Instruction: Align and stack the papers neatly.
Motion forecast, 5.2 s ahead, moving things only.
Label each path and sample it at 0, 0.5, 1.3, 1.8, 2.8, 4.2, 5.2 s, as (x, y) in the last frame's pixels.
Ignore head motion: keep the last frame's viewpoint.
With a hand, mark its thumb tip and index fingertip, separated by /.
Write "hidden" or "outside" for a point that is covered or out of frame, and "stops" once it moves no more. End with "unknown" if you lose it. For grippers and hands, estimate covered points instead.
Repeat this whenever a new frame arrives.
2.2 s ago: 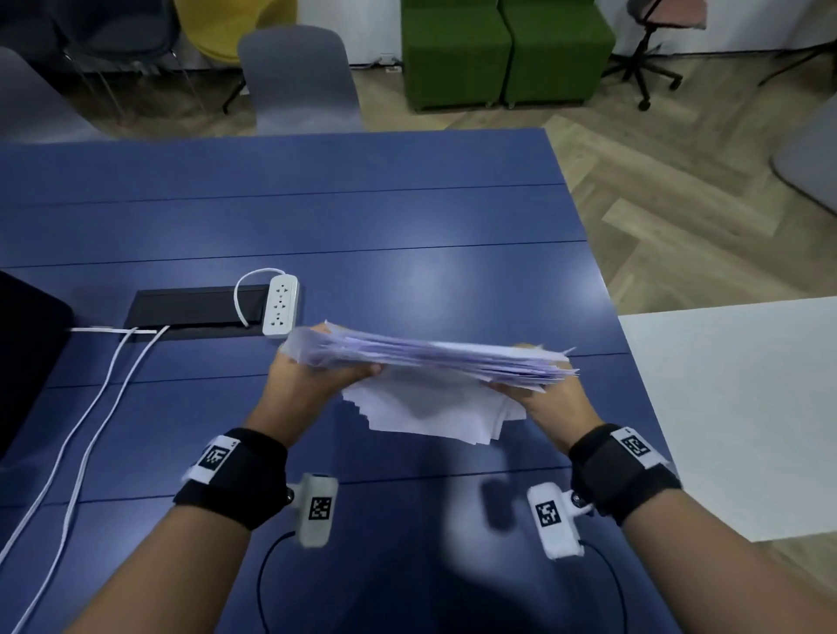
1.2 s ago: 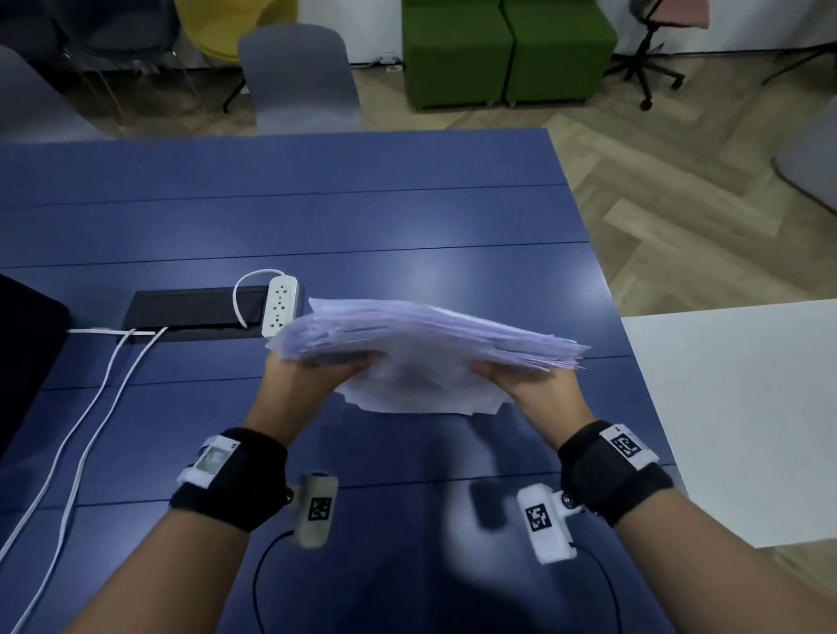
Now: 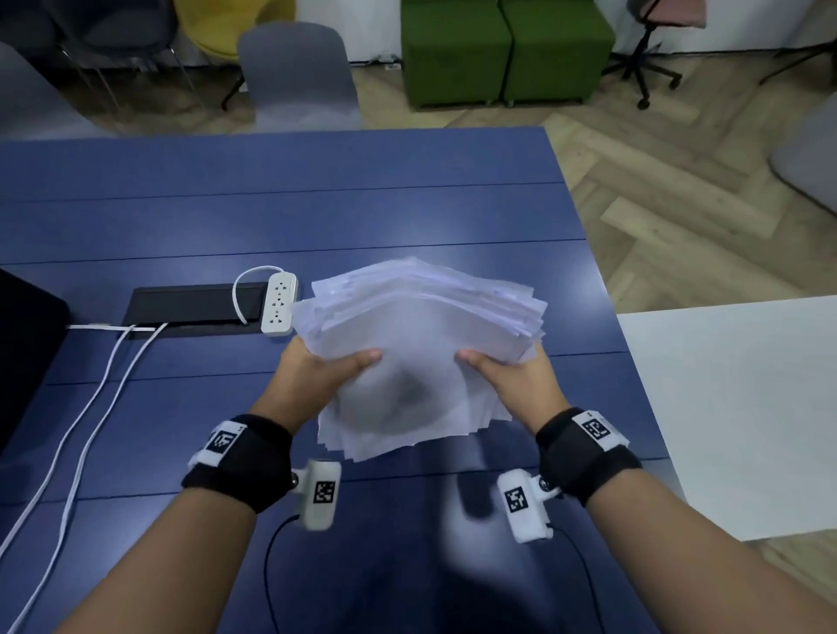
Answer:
stack of white paper sheets: (417, 356) (373, 308) (462, 327) (492, 354) (426, 306) (403, 352) (437, 381)
left hand: (377, 358)/(364, 315) (299, 317)/(316, 316) (151, 337)/(308, 338) (429, 411)/(410, 339) (357, 377)/(368, 336) (340, 338)/(314, 318) (501, 378)/(527, 369)
right hand: (463, 356)/(471, 332) (514, 423)/(455, 427) (566, 335)/(545, 301) (591, 358)/(559, 340) (512, 369)/(495, 343) (458, 366)/(465, 343) (481, 407)/(474, 390)

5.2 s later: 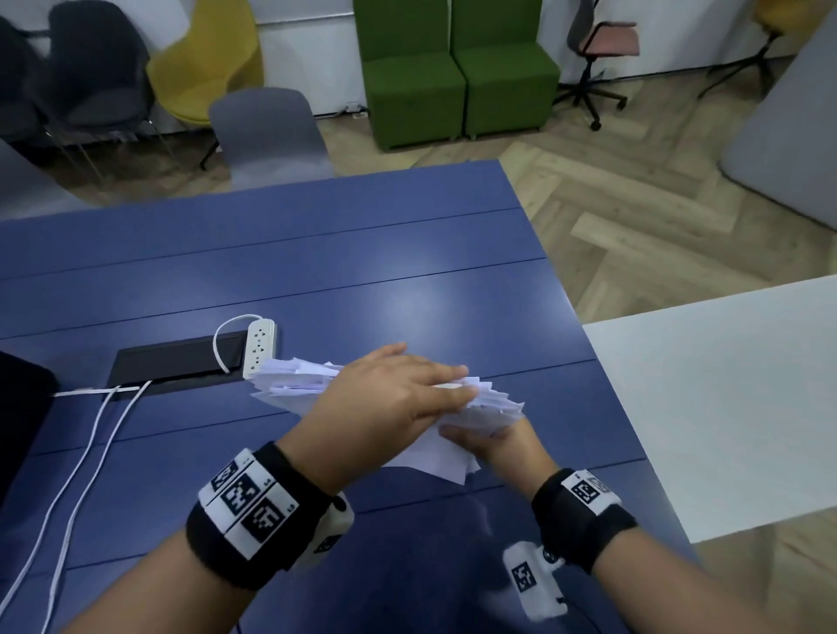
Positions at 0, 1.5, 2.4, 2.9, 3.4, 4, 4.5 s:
stack of white paper sheets: (399, 408) (386, 440) (376, 409) (385, 415) (381, 415) (398, 412) (393, 427)
left hand: (449, 398)/(474, 387) (284, 435)/(290, 425) (299, 414)/(270, 398) (402, 431)/(390, 373) (349, 419)/(343, 394) (369, 394)/(366, 400) (335, 397)/(348, 381)
right hand: (446, 428)/(440, 413) (490, 415)/(473, 404) (463, 412)/(467, 398) (467, 425)/(471, 410) (471, 429)/(465, 418) (475, 415)/(492, 398) (442, 395)/(428, 372)

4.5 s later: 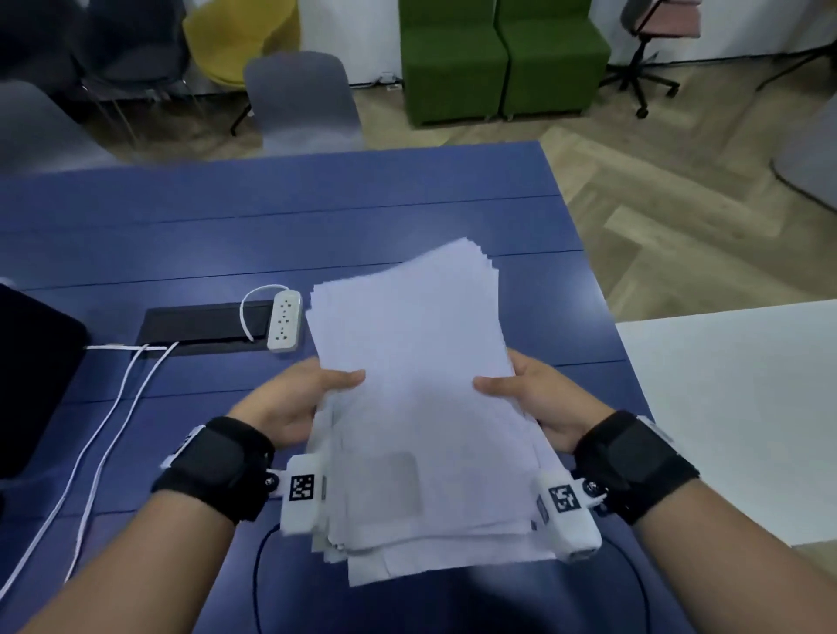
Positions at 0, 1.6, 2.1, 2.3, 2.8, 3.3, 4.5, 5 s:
stack of white paper sheets: (421, 412) (427, 366) (421, 360) (416, 356) (432, 371) (433, 376) (409, 391) (413, 379)
left hand: (364, 376)/(377, 361) (339, 293)/(329, 276) (501, 345)/(478, 332) (553, 395)/(510, 326) (452, 374)/(426, 307) (410, 350)/(400, 347) (306, 377)/(318, 362) (324, 411)/(321, 382)
right hand: (475, 385)/(461, 359) (476, 394)/(480, 377) (470, 386)/(474, 370) (491, 387)/(494, 376) (474, 384)/(476, 373) (472, 386)/(477, 375) (511, 406)/(496, 383) (510, 401)/(508, 369)

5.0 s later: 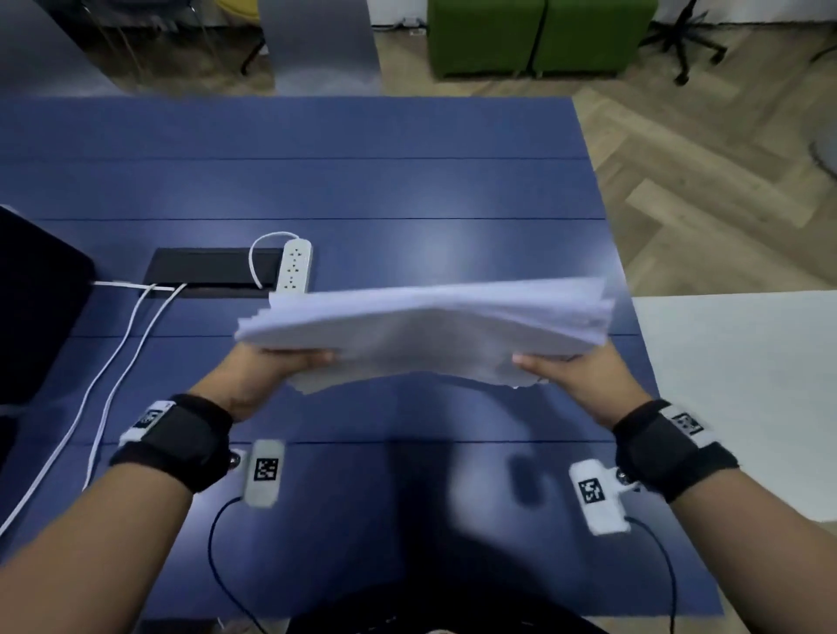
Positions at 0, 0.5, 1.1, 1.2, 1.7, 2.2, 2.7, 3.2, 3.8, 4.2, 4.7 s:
stack of white paper sheets: (425, 333) (417, 365) (427, 387) (423, 392) (427, 311) (419, 369) (420, 359) (419, 351) (423, 369) (425, 356) (424, 347)
left hand: (333, 358)/(331, 331) (330, 351)/(325, 341) (339, 382)/(348, 373) (336, 392)/(343, 377) (336, 346)/(326, 318) (363, 389)/(354, 376) (351, 376)/(344, 356) (357, 367)/(340, 336) (342, 362)/(324, 345) (445, 391)/(432, 319) (503, 386)/(518, 328)
right hand: (523, 362)/(524, 330) (502, 363)/(507, 357) (529, 366)/(510, 365) (520, 396)/(504, 390) (525, 351)/(530, 326) (494, 391)/(502, 390) (505, 392)/(507, 385) (498, 383)/(506, 376) (520, 399)/(502, 384) (508, 387)/(503, 373) (505, 386)/(507, 375)

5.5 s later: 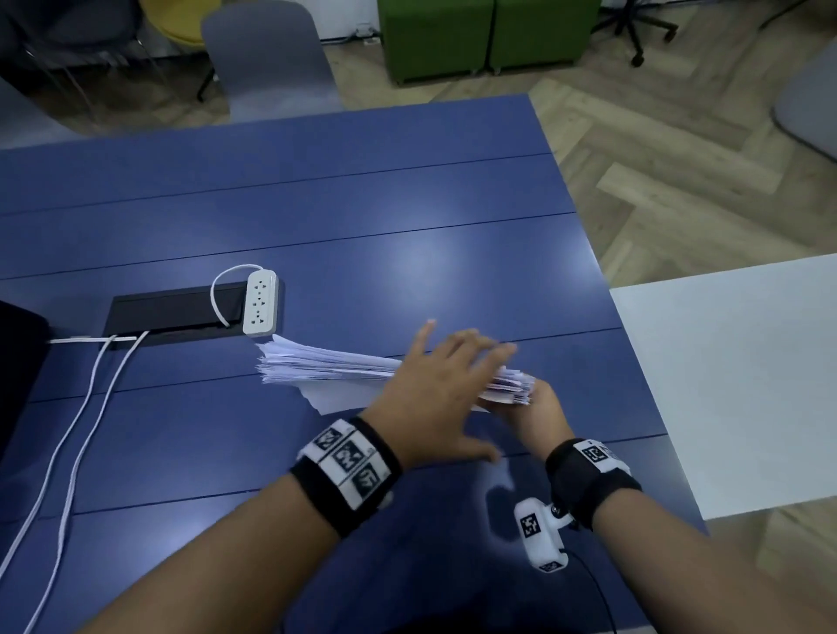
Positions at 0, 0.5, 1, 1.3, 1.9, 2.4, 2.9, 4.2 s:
stack of white paper sheets: (392, 375) (391, 379) (391, 382) (392, 369) (401, 377) (400, 377) (407, 412) (399, 383)
left hand: (504, 456)/(506, 348) (519, 442)/(522, 347) (534, 425)/(532, 350) (516, 425)/(505, 366) (401, 361)/(384, 366) (336, 346)/(346, 328) (339, 443)/(356, 408) (341, 343)/(280, 313)
right hand: (494, 400)/(488, 385) (492, 410)/(492, 402) (494, 403)/(492, 392) (492, 400)/(496, 404) (471, 378)/(497, 385) (468, 377)/(449, 349) (476, 401)/(449, 379) (452, 422)/(452, 405)

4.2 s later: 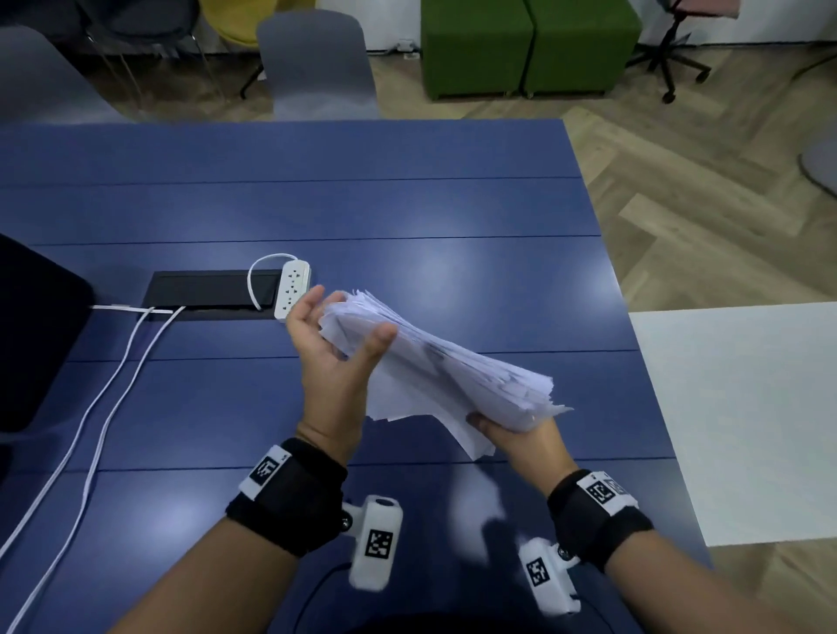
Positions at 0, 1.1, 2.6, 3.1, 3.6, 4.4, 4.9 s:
stack of white paper sheets: (432, 373) (440, 380) (458, 388) (459, 389) (470, 381) (454, 383) (456, 362)
left hand: (392, 326)/(330, 296) (371, 296)/(356, 277) (381, 286)/(366, 283) (416, 302)/(389, 281) (405, 292)/(396, 274) (418, 374)/(408, 311) (409, 352)/(401, 313)
right hand: (473, 418)/(476, 401) (486, 452)/(481, 425) (480, 427)/(487, 426) (480, 433)/(491, 415) (484, 417)/(494, 393) (492, 415)/(491, 397) (524, 359)/(520, 346)

